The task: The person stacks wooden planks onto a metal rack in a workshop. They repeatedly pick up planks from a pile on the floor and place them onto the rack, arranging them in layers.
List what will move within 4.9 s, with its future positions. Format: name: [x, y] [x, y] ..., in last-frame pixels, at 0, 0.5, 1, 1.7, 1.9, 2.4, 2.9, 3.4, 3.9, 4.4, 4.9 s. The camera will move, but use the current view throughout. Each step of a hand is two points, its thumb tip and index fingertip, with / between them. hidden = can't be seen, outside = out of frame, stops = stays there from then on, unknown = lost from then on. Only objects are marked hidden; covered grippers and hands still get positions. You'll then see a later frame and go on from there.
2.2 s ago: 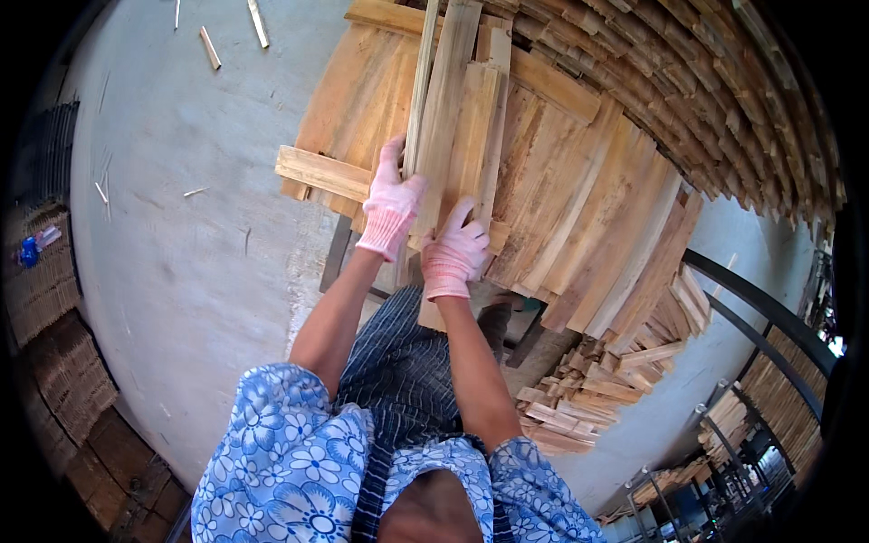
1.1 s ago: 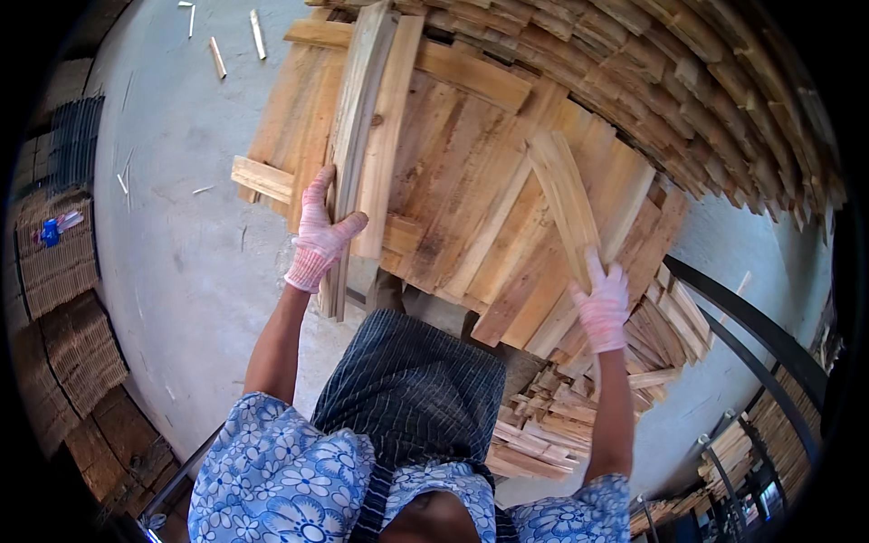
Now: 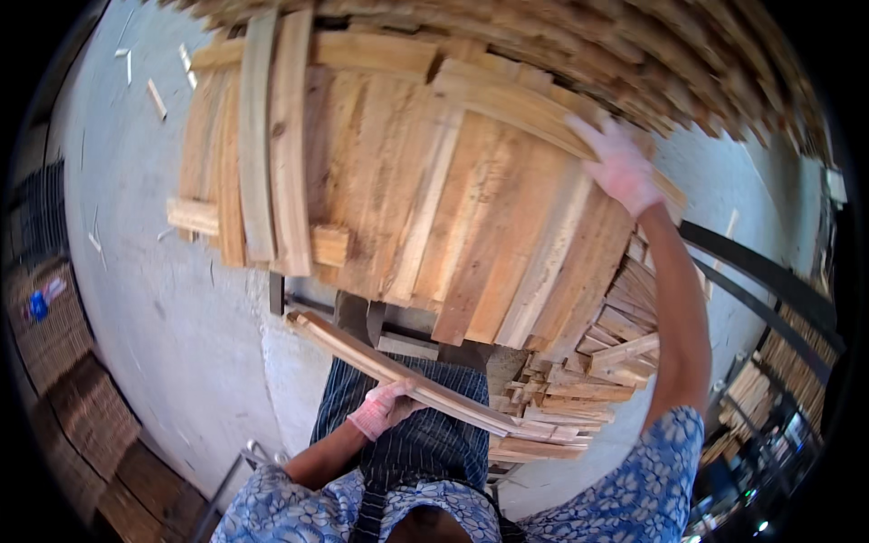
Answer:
tan wooden plank: [563, 125] [525, 136] [511, 107] stops
small bunch of pale planks: [407, 387] [419, 375] [425, 366] [471, 301] [470, 297] [496, 288] [441, 275] stops
bundle of light wooden planks: hidden hidden hidden hidden hidden [681, 286] [697, 294] [663, 253] [658, 287] [658, 317] [633, 353]
left hand: [409, 383]/[416, 375] [415, 371]/[430, 367] [431, 372]/[445, 361] [418, 312]/[434, 287] [390, 287]/[413, 263] [375, 284]/[401, 237] [663, 273]/[664, 257] [670, 239]/[670, 224] [651, 276]/[644, 233] [648, 311]/[639, 266] [616, 369]/[611, 329]
right hand: [591, 159]/[570, 114] [552, 152]/[508, 123] [517, 234]/[501, 179] [509, 313]/[478, 295] [499, 318]/[482, 290] [569, 330]/[549, 306] [601, 342]/[614, 360] [642, 294]/[640, 303] [634, 301]/[619, 293] [639, 333]/[625, 316] [598, 378]/[588, 364]

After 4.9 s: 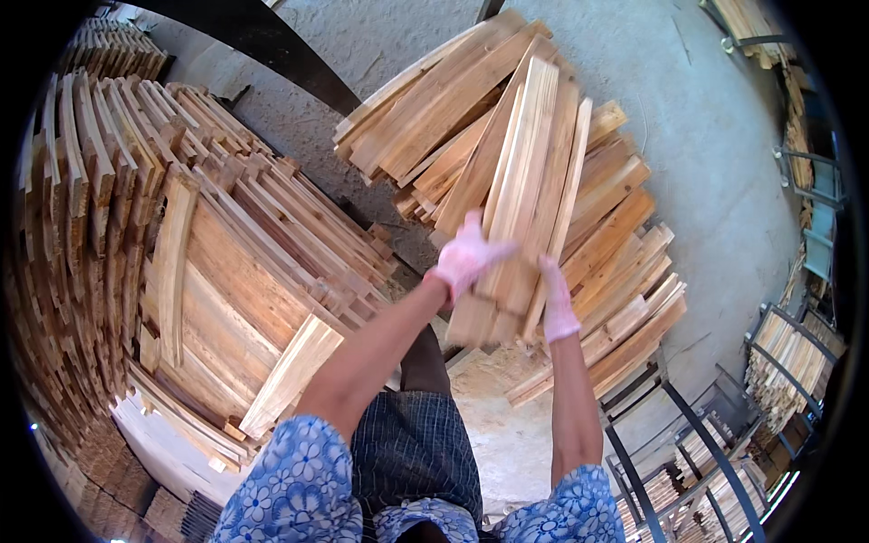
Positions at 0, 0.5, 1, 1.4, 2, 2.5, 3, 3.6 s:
short orange wooden plank: [198, 441] [198, 441] [198, 441] [198, 441] [198, 441] [193, 425] [191, 452] [186, 399]
bundle of light wooden planks: [530, 197] [469, 340] [221, 373] [211, 328] hidden hidden hidden hidden
long golden wooden plank: hidden hidden hidden hidden [183, 435] [178, 436] [176, 442] [182, 416]
light brown wooden plank: hidden hidden hidden hidden [169, 443] [159, 460] stops
left hand: [517, 249]/[476, 213] [449, 396]/[419, 343] [278, 421]/[243, 388] [260, 386]/[252, 377] [214, 452]/[210, 443] [207, 441]/[193, 436] [219, 457]/[207, 450] [229, 430]/[210, 420]
right hand: [544, 259]/[527, 255] [473, 418]/[481, 389] [291, 414]/[303, 349] [302, 359]/[315, 327] [228, 414]/[220, 390] [226, 434]/[205, 417] [218, 452]/[195, 431] [211, 402]/[188, 377]

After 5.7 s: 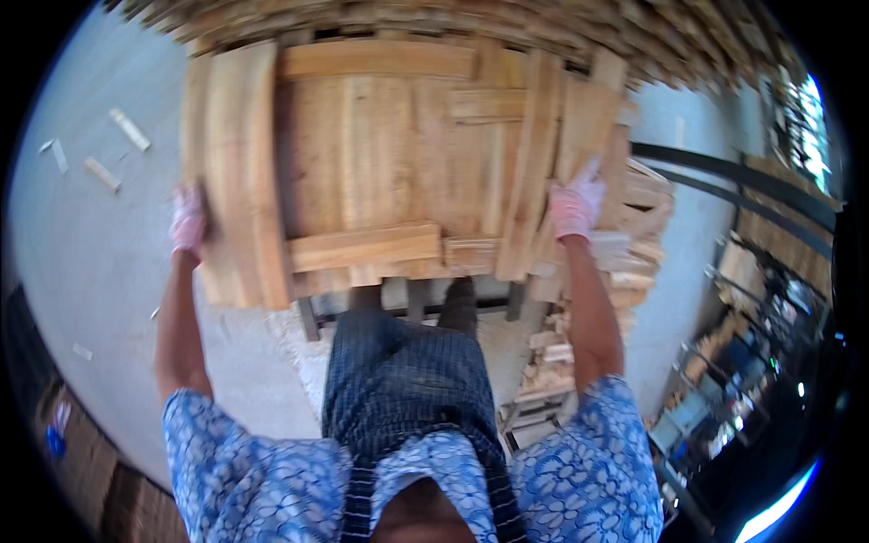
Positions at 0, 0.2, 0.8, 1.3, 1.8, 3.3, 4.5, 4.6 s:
short orange wooden plank: [577, 170] [547, 170] [300, 172] [299, 174] [299, 174] [299, 174] hidden hidden
wide grained wooden plank: [198, 170] [200, 189] [213, 180] stops
narrow tan wooden plank: [532, 163] [532, 163] [532, 163] [532, 163] [531, 169] [342, 172] hidden hidden
few tan wooden planks: [577, 175] [577, 175] [577, 175] [581, 182] [630, 200] [433, 168] hidden hidden
left hand: [202, 201]/[190, 181] [196, 189]/[185, 185] [212, 194]/[198, 181] [378, 185]/[367, 148] [541, 189]/[517, 138] [350, 175]/[329, 150] [504, 307]/[505, 283] [519, 318]/[519, 296]
right hand: [560, 181]/[602, 159] [514, 192]/[560, 161] [288, 197]/[309, 159] [544, 192]/[585, 172] [598, 192]/[623, 164] [427, 174]/[468, 133] [558, 302]/[562, 296] [560, 313]/[560, 310]

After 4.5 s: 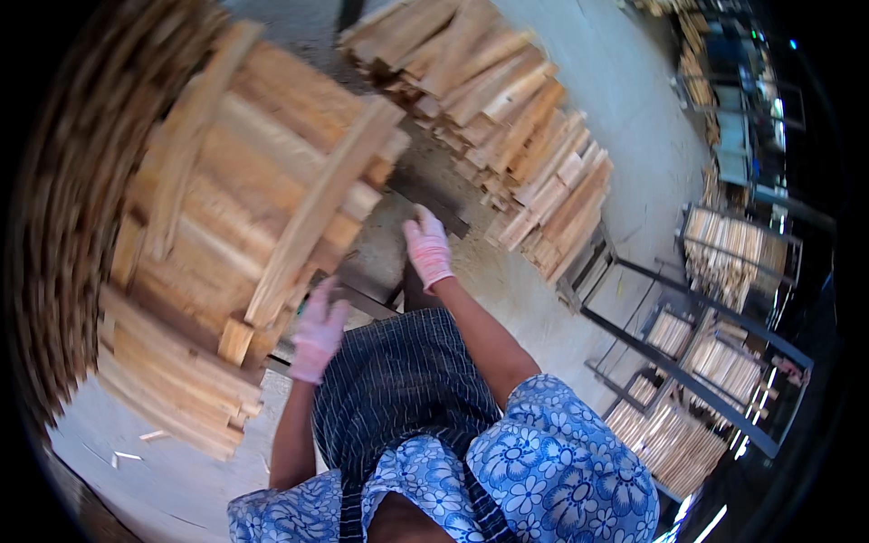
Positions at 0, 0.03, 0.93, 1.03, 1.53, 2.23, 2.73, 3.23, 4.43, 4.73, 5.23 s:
bundle of brown and pale planks: [492, 92] [492, 92] [492, 92] [497, 106] [522, 117] [506, 139] [488, 159] [455, 167] [254, 176] stops
pale plank with dark knots: hidden hidden hidden hidden hidden hidden hidden hidden [195, 375] [167, 376] [175, 354]
narrow cream wooden plank: hidden hidden hidden hidden hidden hidden hidden hidden [206, 285] [187, 286] [193, 275]
left hand: [336, 306]/[325, 283] [363, 296]/[353, 274] [432, 106]/[420, 131] [434, 109]/[431, 132] [490, 141]/[460, 147] [458, 204]/[436, 191] [462, 183]/[451, 183] [431, 252]/[388, 235] [234, 383]/[206, 383] [215, 388]/[189, 392] [214, 365]/[186, 368]
right hand: [411, 226]/[417, 211] [437, 225]/[444, 215] [488, 143]/[508, 160] [489, 139]/[509, 161] [535, 156]/[520, 166] [503, 199]/[498, 202] [491, 194]/[480, 196] [481, 245]/[468, 232] [254, 303]/[227, 262] [219, 307]/[199, 269] [205, 294]/[195, 254]

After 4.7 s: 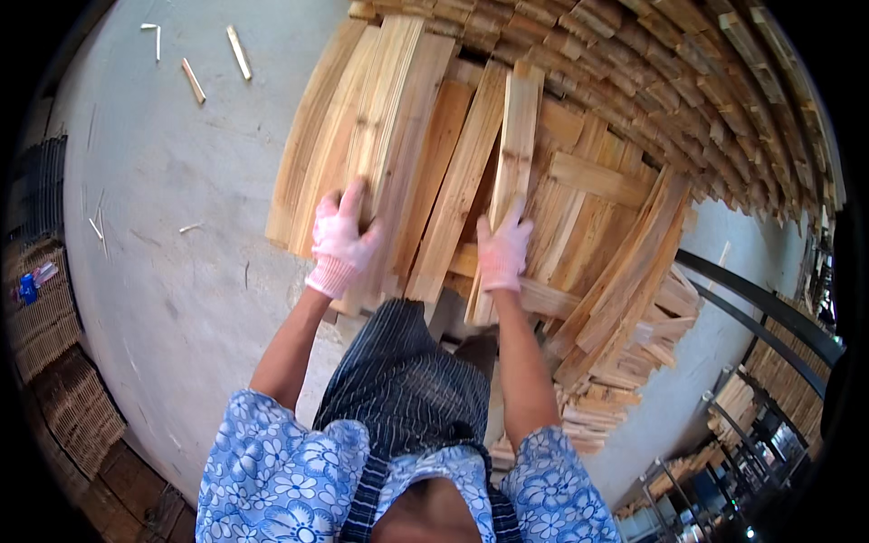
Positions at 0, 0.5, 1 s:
pale plank with dark knots: [376, 143] [402, 150] [433, 173]
narrow cream wooden plank: [509, 183] [522, 191] [485, 179]
left hand: [380, 223]/[360, 180] [401, 211]/[388, 170] [441, 233]/[421, 187]
right hand: [481, 218]/[522, 195] [492, 199]/[535, 188] [549, 217]/[579, 203]

